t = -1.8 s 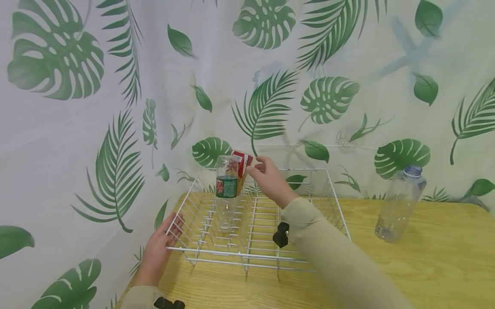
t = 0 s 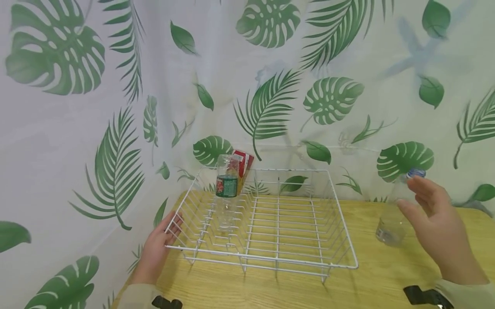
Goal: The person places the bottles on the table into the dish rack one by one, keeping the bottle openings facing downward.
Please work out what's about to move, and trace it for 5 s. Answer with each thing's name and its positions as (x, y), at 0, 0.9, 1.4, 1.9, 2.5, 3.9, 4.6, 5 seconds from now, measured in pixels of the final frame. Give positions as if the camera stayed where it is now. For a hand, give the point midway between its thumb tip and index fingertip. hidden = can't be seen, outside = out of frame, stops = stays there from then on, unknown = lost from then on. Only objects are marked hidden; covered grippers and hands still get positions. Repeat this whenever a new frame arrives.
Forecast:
clear plastic bottle with purple neck: (399, 208) (399, 208) (402, 208) (407, 208) (415, 200) (314, 236) (295, 277) (297, 286)
left hand: (187, 217) (187, 217) (186, 217) (186, 216) (187, 207) (260, 222) (287, 262) (289, 275)
right hand: (402, 183) (403, 204) (387, 209) (385, 213) (393, 209) (345, 241) (316, 267) (312, 273)

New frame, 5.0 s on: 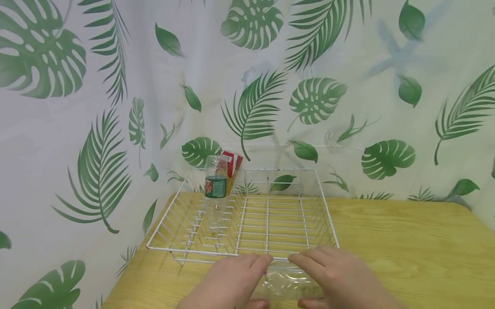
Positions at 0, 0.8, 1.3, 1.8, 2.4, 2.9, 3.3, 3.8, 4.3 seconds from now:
clear plastic bottle with purple neck: (280, 282) (283, 278) (292, 263) (294, 250) (303, 261) (310, 273) (309, 273) (315, 269) (320, 264)
left hand: (275, 272) (272, 273) (275, 265) (282, 255) (296, 267) (301, 269) (300, 266) (273, 239) (218, 207)
right hand: (297, 270) (299, 262) (319, 237) (327, 229) (321, 235) (310, 256) (311, 257) (319, 249) (325, 242)

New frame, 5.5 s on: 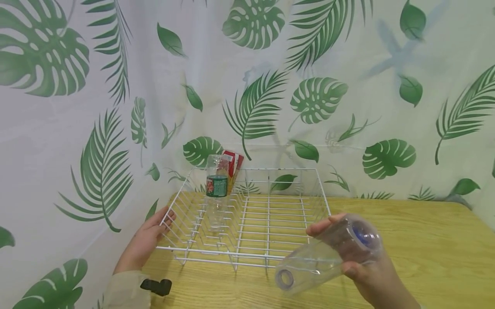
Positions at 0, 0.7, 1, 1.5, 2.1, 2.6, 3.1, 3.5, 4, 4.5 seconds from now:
clear plastic bottle with purple neck: (328, 254) (339, 228) (323, 215) (284, 197) (237, 188) (219, 193) (213, 199) (211, 205) stops
right hand: (336, 232) (352, 209) (337, 192) (297, 173) (243, 165) (222, 170) (214, 179) (210, 181) stops

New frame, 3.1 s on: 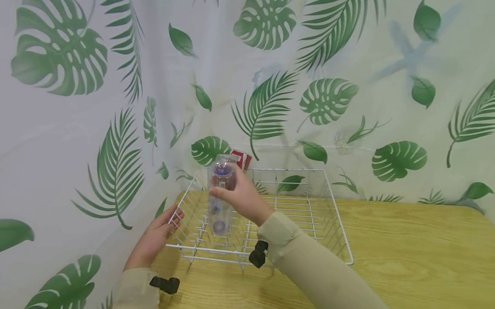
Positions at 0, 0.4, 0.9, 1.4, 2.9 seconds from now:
clear plastic bottle with purple neck: (221, 198) (219, 205) (217, 205) (217, 205) (211, 211)
right hand: (223, 178) (219, 180) (219, 182) (219, 183) (273, 186)

